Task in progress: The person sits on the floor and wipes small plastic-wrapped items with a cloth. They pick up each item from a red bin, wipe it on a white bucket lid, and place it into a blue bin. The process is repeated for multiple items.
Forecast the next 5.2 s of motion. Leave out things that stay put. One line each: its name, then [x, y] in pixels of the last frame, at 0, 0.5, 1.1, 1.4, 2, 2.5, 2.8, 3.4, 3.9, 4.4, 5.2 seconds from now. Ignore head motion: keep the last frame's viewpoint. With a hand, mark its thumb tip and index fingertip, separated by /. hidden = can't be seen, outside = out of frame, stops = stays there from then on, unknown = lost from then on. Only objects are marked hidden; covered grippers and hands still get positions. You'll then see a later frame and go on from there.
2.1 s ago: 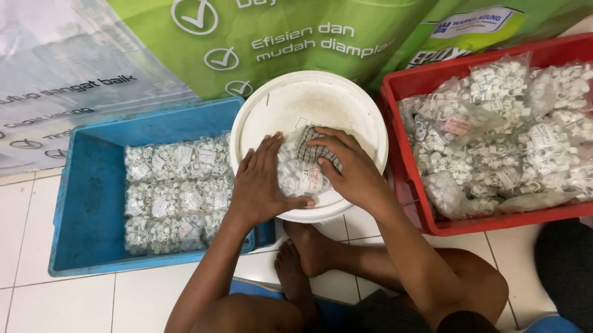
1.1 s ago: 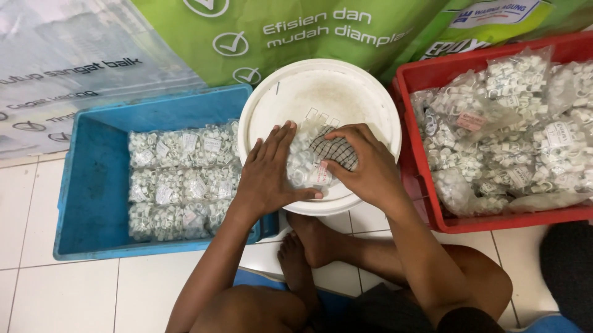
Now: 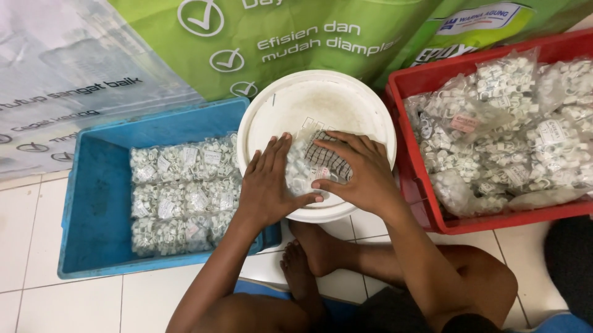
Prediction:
gray checkered cloth: [327, 155] [333, 154] [339, 146] [339, 138] [341, 134] [350, 135] stops
clear bag of white clips: [305, 169] [306, 175] [305, 177] [305, 175] [305, 165] [273, 178] [179, 188] [182, 206] [219, 210] [238, 220] [241, 232]
left hand: [322, 199]/[290, 138] [308, 206]/[289, 146] [308, 204]/[289, 147] [305, 200]/[282, 149] [305, 191]/[278, 141] [273, 189]/[244, 159] [163, 195]/[166, 173] [153, 188]/[174, 187] [204, 198]/[207, 200] [232, 217]/[231, 212] [238, 223]/[240, 221]
right hand: [315, 184]/[315, 142] [317, 180]/[315, 146] [326, 173]/[323, 146] [327, 162]/[334, 135] [340, 159]/[337, 154] [287, 183]/[287, 160] [202, 206]/[200, 186] [158, 205]/[191, 184] [214, 200]/[223, 178] [244, 209]/[245, 206] [241, 213]/[241, 208]

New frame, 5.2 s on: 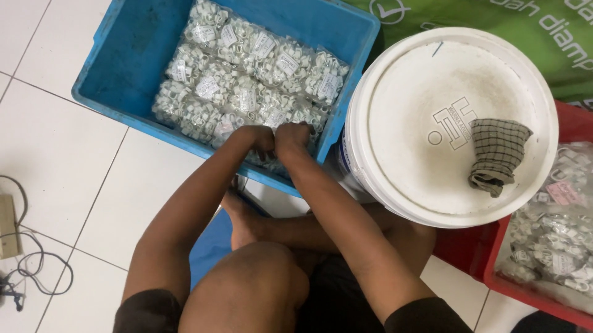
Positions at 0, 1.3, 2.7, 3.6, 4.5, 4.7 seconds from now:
clear bag of white clips: hidden hidden [582, 221] [465, 163] [456, 154] [462, 157]
left hand: [274, 149]/[274, 147] outside [574, 199]/[514, 186] [458, 131]/[459, 114] [456, 106]/[450, 110] [454, 107]/[459, 102]
right hand: [285, 142]/[286, 137] outside outside [511, 150]/[528, 125] [500, 129]/[519, 112] [510, 131]/[531, 121]

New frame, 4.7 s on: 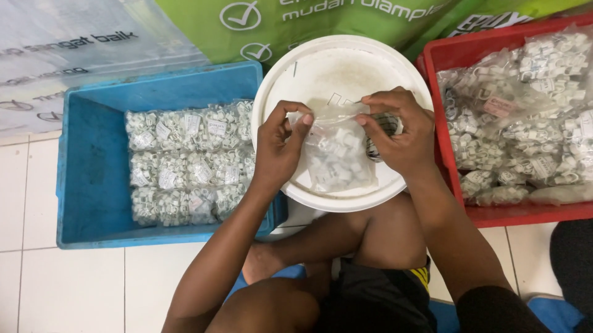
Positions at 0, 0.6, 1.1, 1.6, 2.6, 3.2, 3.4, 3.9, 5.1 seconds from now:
gray checkered cloth: [382, 130] [382, 130] [382, 130] [372, 121] [330, 118] [335, 122] [360, 170] [354, 140] [349, 128]
left hand: [308, 118]/[310, 112] [327, 127]/[324, 124] [329, 129]/[307, 95] [360, 162]/[340, 101] [358, 181]/[322, 106] [356, 185]/[327, 105] [352, 187]/[336, 105] [358, 179]/[340, 107] [358, 187]/[323, 112]
right hand: [359, 113]/[363, 101] [371, 101]/[372, 88] [384, 95]/[380, 87] [370, 140]/[365, 103] [338, 125]/[325, 106] [347, 137]/[330, 114] [358, 189]/[337, 166] [351, 151]/[340, 116] [344, 152]/[348, 111]

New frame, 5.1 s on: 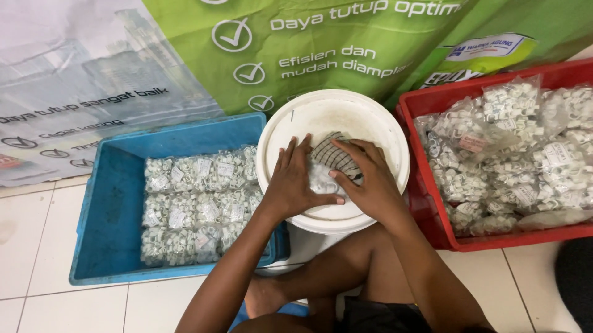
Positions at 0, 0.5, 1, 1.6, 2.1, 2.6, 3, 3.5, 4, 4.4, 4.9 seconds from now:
gray checkered cloth: [335, 157] [332, 156] [339, 152] [350, 156] [342, 162] [344, 165] [337, 179] [344, 154] [362, 133] [357, 142] [377, 127]
clear bag of white clips: [322, 179] [324, 177] [329, 177] [330, 180] [328, 184] [328, 169] [322, 175] [329, 179] [336, 173] [337, 171] [340, 166]
left hand: [346, 205]/[314, 145] [344, 197]/[313, 138] [341, 188]/[309, 133] [344, 210]/[314, 145] [345, 213]/[320, 151] [350, 206]/[324, 151] [337, 196]/[321, 140] [341, 200]/[324, 157] [348, 198]/[332, 144] [352, 199]/[323, 137] [354, 194]/[330, 136]
right hand: [331, 174]/[333, 142] [353, 186]/[332, 142] [336, 167]/[345, 144] [355, 175]/[349, 137] [339, 184]/[342, 150] [349, 193]/[331, 150] [341, 201]/[328, 160] [359, 171]/[332, 137] [351, 141]/[348, 130] [351, 154]/[353, 126] [373, 136]/[380, 115]

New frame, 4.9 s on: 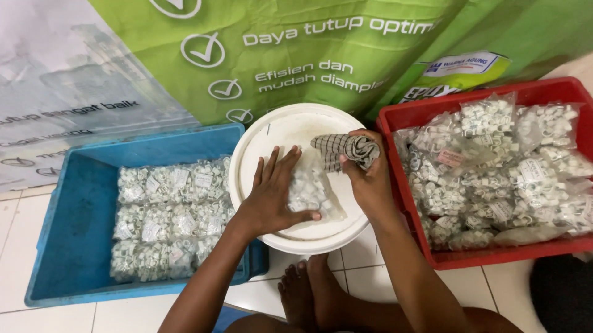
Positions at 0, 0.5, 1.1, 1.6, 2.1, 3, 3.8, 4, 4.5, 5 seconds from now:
gray checkered cloth: [347, 150] [316, 189] [321, 168] [335, 161] [321, 183] [331, 161] [336, 157] [319, 171] [314, 178] [317, 178]
clear bag of white clips: [310, 188] [305, 196] [310, 193] [308, 191] [302, 195] [310, 190] [310, 191] [311, 198] [309, 202] [301, 196]
left hand: [323, 218]/[302, 156] [322, 212]/[298, 166] [318, 204]/[304, 177] [320, 216]/[303, 167] [321, 224]/[302, 166] [323, 222]/[300, 163] stops
right hand: [344, 158]/[351, 136] [316, 205]/[316, 179] [328, 187]/[318, 156] [330, 174]/[334, 149] [318, 193]/[317, 176] [323, 180]/[332, 153] [333, 173]/[344, 148] [322, 187]/[320, 163] [318, 197]/[318, 171] [322, 193]/[311, 164]

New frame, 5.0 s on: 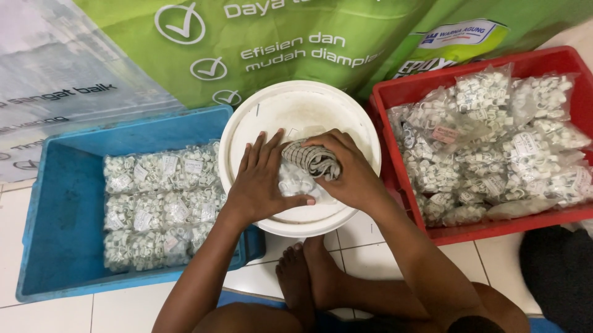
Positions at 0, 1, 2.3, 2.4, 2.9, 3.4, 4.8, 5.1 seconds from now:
gray checkered cloth: [312, 160] [314, 170] [320, 161] [321, 161] [326, 157] [319, 150] [330, 157] [299, 169]
clear bag of white clips: [296, 179] [293, 182] [301, 180] [302, 180] [302, 176] [302, 175] [302, 166] [292, 170]
right hand: [318, 175]/[305, 146] [309, 184]/[305, 161] [310, 175]/[310, 150] [308, 174]/[309, 149] [316, 168]/[315, 144] [310, 172]/[308, 146] [333, 168]/[319, 161] [297, 189]/[294, 177]

